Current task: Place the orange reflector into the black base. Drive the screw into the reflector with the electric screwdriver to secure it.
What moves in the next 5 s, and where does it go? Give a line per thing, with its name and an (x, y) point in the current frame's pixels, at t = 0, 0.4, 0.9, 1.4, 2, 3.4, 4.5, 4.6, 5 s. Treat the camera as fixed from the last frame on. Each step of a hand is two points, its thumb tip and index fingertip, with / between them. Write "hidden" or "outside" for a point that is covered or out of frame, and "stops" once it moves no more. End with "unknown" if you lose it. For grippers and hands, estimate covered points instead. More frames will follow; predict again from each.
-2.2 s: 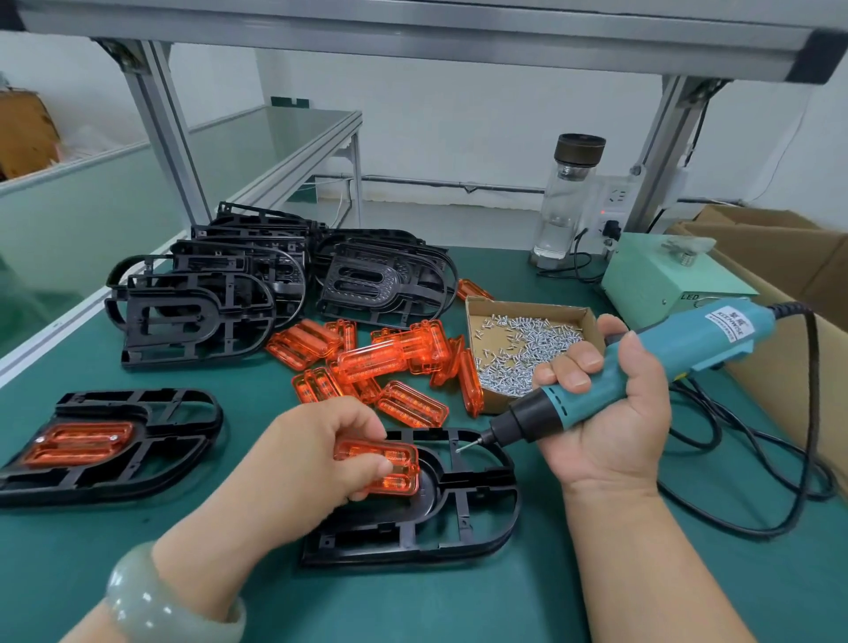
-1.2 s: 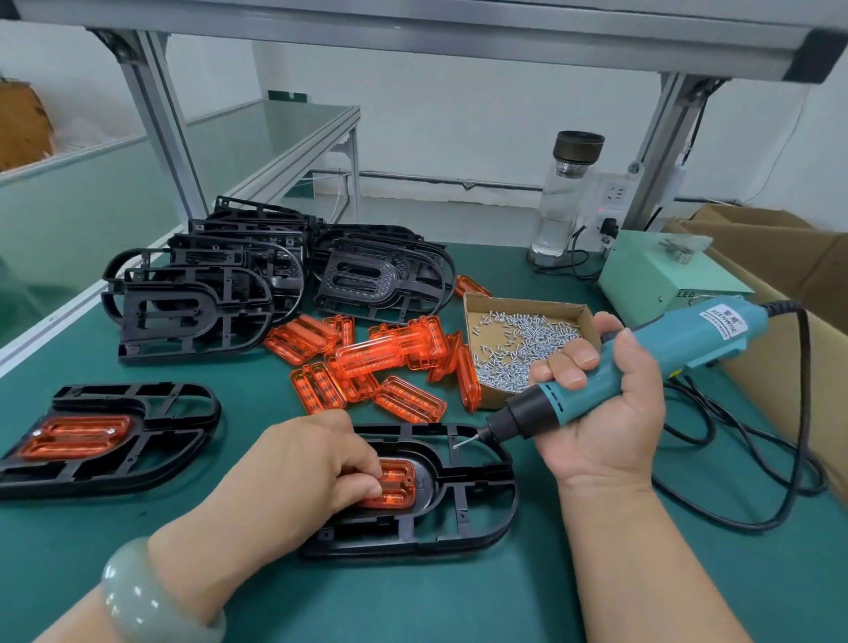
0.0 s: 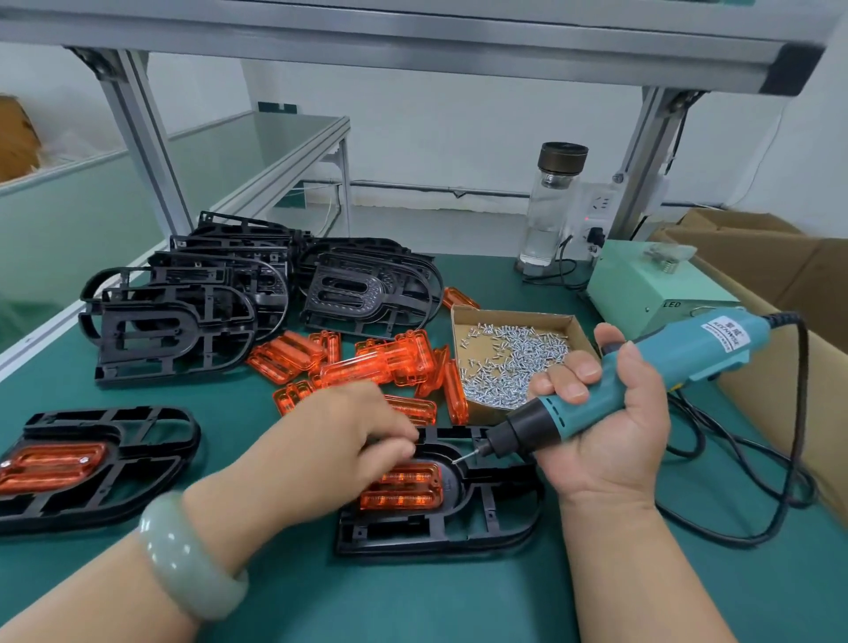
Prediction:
teal electric screwdriver: (633, 377) (628, 373) (628, 372) (639, 371) (646, 379) (614, 395) (613, 399) (626, 397) (626, 365)
small silver screw: hidden hidden hidden hidden (380, 427) (421, 446) (427, 445) (431, 440) (439, 468)
left hand: (415, 442)/(418, 444) (505, 373)/(508, 361) (516, 350)/(520, 356) (390, 317)/(379, 299) (365, 430)/(374, 403) (409, 437)/(412, 477) (421, 446)/(430, 439) (423, 444)/(428, 435) (414, 465)/(426, 462)
right hand: (616, 347)/(601, 332) (613, 344)/(595, 330) (610, 342)/(595, 329) (611, 342)/(603, 331) (615, 334)/(606, 329) (586, 360)/(581, 345) (600, 357)/(594, 347) (610, 355)/(603, 346) (573, 339)/(577, 329)

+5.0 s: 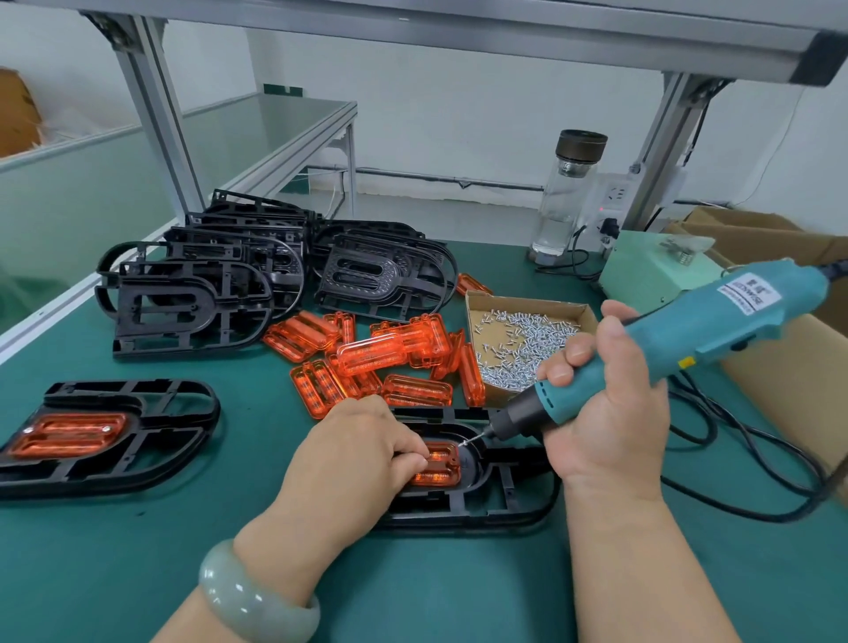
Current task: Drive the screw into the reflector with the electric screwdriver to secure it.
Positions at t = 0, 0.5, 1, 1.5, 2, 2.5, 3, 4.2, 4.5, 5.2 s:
teal electric screwdriver: (653, 347) (632, 331) (624, 320) (626, 321) (584, 301) (540, 277) (536, 282) (642, 344) (639, 342) (641, 350)
small silver screw: (461, 445) (458, 455) (459, 454) (458, 455) stops
left hand: (433, 444)/(444, 441) (429, 444)/(438, 442) (430, 444)/(441, 444) (428, 443)/(440, 442) (430, 443)/(438, 438) (435, 448)/(443, 444) (437, 446)/(442, 446) (513, 328)/(514, 330) (504, 364)/(492, 358) (437, 317)/(445, 299)
right hand: (600, 321)/(604, 312) (555, 324)/(563, 307) (535, 325)/(548, 303) (525, 332)/(545, 306) (489, 327)/(496, 299) (459, 319)/(467, 291) (458, 329)/(464, 307) (595, 322)/(594, 309) (587, 321)/(590, 309) (609, 328)/(609, 314)

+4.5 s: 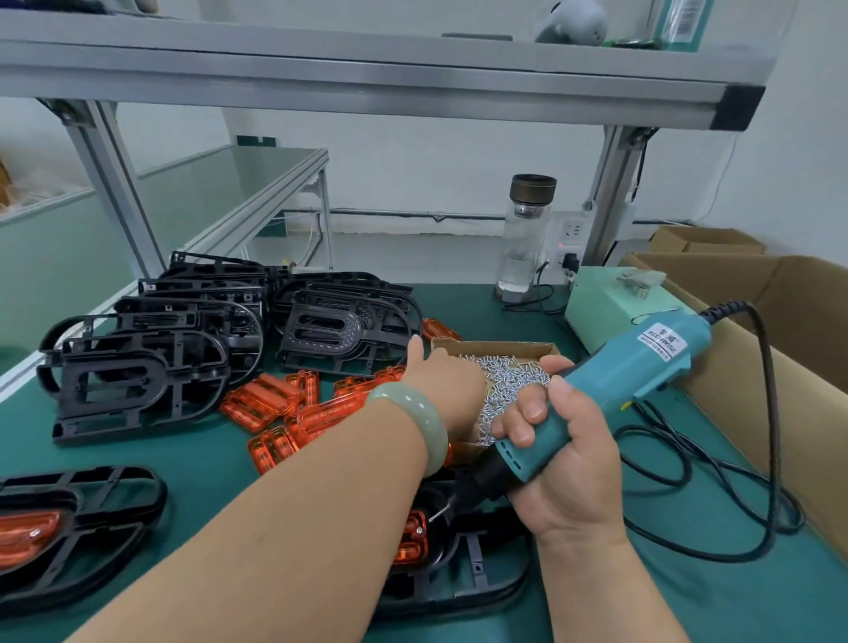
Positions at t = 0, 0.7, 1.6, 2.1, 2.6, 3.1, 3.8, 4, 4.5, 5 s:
teal electric screwdriver: (592, 396) (595, 405) (573, 426) (575, 426) (575, 425) (582, 427) (598, 416) (586, 412) (564, 405) (529, 398)
black plastic base: (429, 545) (429, 545) (429, 545) (429, 545) (429, 545) (429, 545) (424, 543) (449, 548) (450, 556) (451, 557)
orange reflector: (407, 537) (407, 537) (407, 537) (407, 537) (407, 537) (407, 537) (383, 539) (410, 542) (410, 551) (411, 552)
small silver screw: (419, 530) (419, 530) (419, 530) (419, 530) (419, 530) (419, 530) (418, 532) (446, 537) (447, 544) (448, 544)
small silver screw: hidden (391, 373) (408, 479) (407, 478) (403, 479) (403, 479) (413, 497) (406, 504) (401, 522) (382, 539)
left hand: (472, 414)/(459, 410) (389, 384)/(394, 365) (386, 482)/(403, 490) (388, 481)/(400, 505) (381, 480)/(387, 509) (385, 492)/(396, 497) (360, 549)/(370, 513) (390, 552)/(391, 502) (381, 573)/(385, 522) (384, 573)/(385, 526)
right hand: (540, 377)/(542, 363) (562, 383)/(561, 368) (563, 386)/(560, 376) (552, 385)/(555, 376) (541, 388)/(548, 378) (555, 385)/(558, 379) (556, 383)/(560, 373) (541, 385)/(545, 373) (508, 388)/(513, 372) (459, 395)/(467, 375)

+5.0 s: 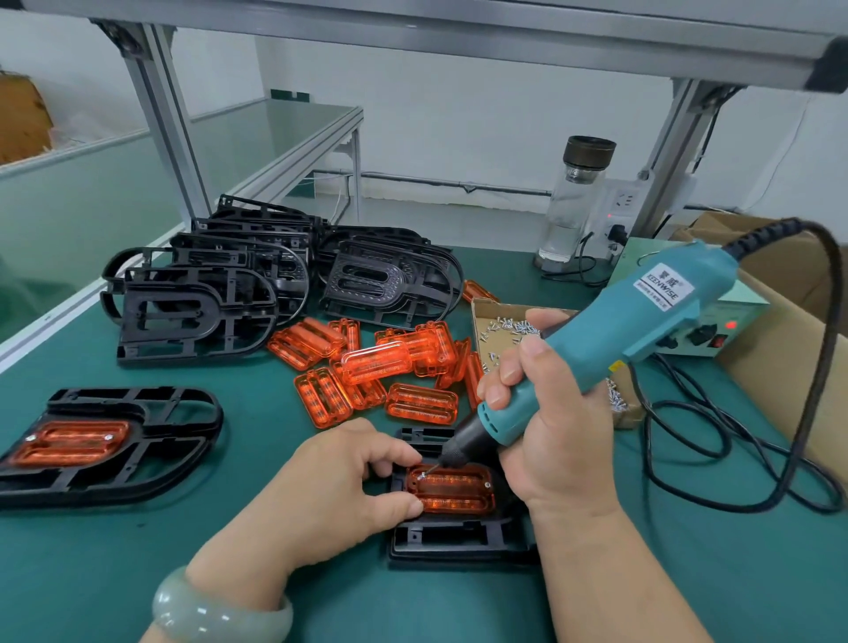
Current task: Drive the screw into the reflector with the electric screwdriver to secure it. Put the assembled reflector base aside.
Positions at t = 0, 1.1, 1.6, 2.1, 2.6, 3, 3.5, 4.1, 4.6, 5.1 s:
teal electric screwdriver: (591, 347) (499, 303) (523, 306) (673, 368) (663, 378) (661, 378) (645, 377) (639, 378) (634, 378) (625, 371)
black plastic base: (488, 499) (489, 498) (491, 499) (491, 498) (496, 505) (357, 448) (160, 423) (78, 430) (86, 417) (86, 417)
orange reflector: (450, 489) (451, 491) (451, 492) (450, 491) (451, 496) (311, 445) (115, 420) (42, 433) (48, 428) (48, 428)
small silver screw: (421, 476) hidden (415, 483) (415, 483) (414, 492) hidden hidden hidden hidden hidden
left hand: (425, 505)/(429, 463) (434, 504)/(438, 481) (433, 504)/(441, 477) (423, 439)/(435, 432) (485, 446)/(487, 417) (359, 391)/(364, 383) (174, 378)/(199, 356) (103, 404)/(144, 364) (179, 311)/(203, 296) (175, 298)/(198, 263)
right hand: (518, 341)/(527, 322) (410, 356)/(414, 310) (434, 356)/(438, 314) (641, 333)/(649, 325) (656, 341)/(655, 330) (651, 343)/(651, 334) (630, 344)/(631, 335) (622, 342)/(624, 335) (620, 345)/(618, 334) (614, 342)/(611, 328)

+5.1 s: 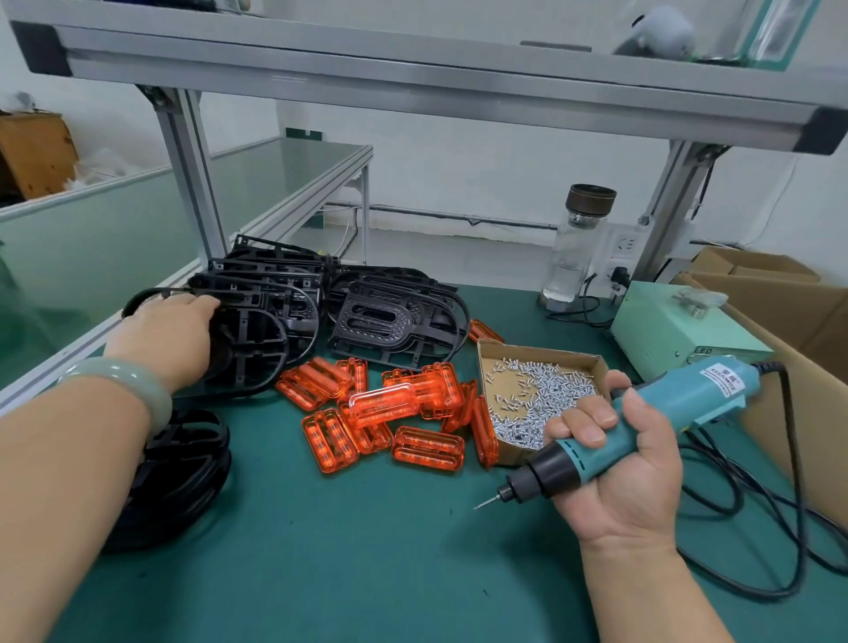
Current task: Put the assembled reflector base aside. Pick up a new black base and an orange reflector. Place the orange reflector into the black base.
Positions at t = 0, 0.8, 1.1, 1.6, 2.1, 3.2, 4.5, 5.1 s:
teal electric screwdriver: (632, 424) (649, 426) (660, 425) (671, 424) (669, 424) (654, 429) (647, 430) (646, 430)
black plastic base: (219, 347) (341, 325) (395, 433) (442, 532) stops
orange reflector: (428, 448) (428, 448) (428, 448) (428, 448) (428, 448) (421, 450) (410, 530) (409, 535)
left hand: (190, 337)/(213, 302) (312, 296)/(313, 265) (381, 391)/(385, 371) (434, 482)/(438, 448) (421, 415)/(431, 401) (415, 425)/(418, 432) (401, 510)/(411, 505) (402, 516)/(410, 508)
right hand: (620, 394)/(616, 380) (638, 395)/(634, 381) (651, 396)/(646, 382) (659, 392)/(658, 380) (654, 391)/(651, 380) (645, 393)/(638, 378) (642, 397)/(635, 381) (638, 396)/(630, 382)

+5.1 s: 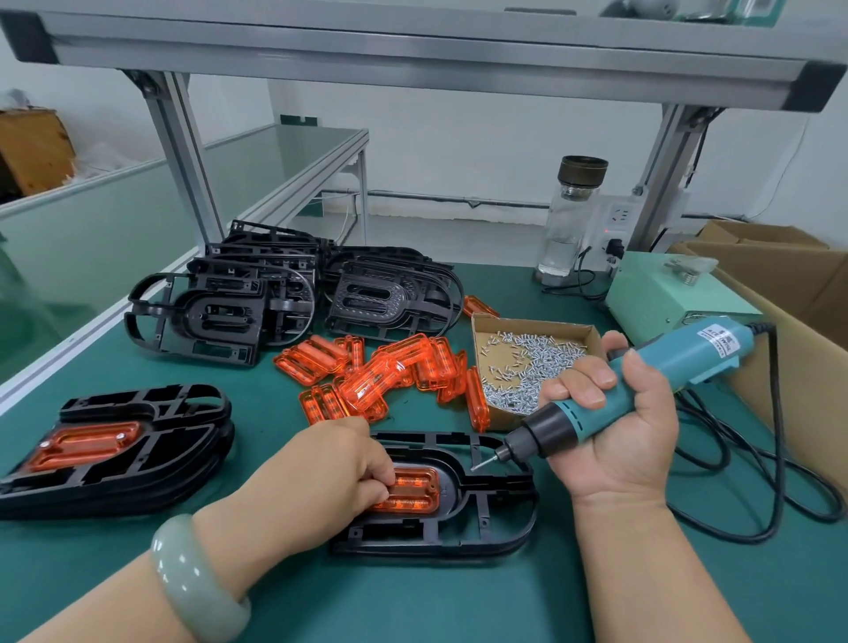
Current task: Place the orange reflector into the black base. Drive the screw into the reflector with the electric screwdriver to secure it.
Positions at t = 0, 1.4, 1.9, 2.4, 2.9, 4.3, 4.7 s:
orange reflector: (400, 489) hidden (437, 475) stops
small silver screw: hidden hidden hidden (507, 316) (392, 399) (453, 431) (455, 425)
left hand: (397, 478)/(405, 471) (497, 396)/(514, 388) (542, 354)/(532, 369) (506, 314)/(504, 336) (389, 409)/(395, 393) (441, 424)/(461, 417) (444, 420)/(455, 440)
right hand: (619, 355)/(612, 342) (631, 351)/(624, 338) (625, 350)/(618, 337) (617, 351)/(613, 337) (612, 353)/(611, 341) (602, 351)/(607, 348) (603, 347)/(606, 346)

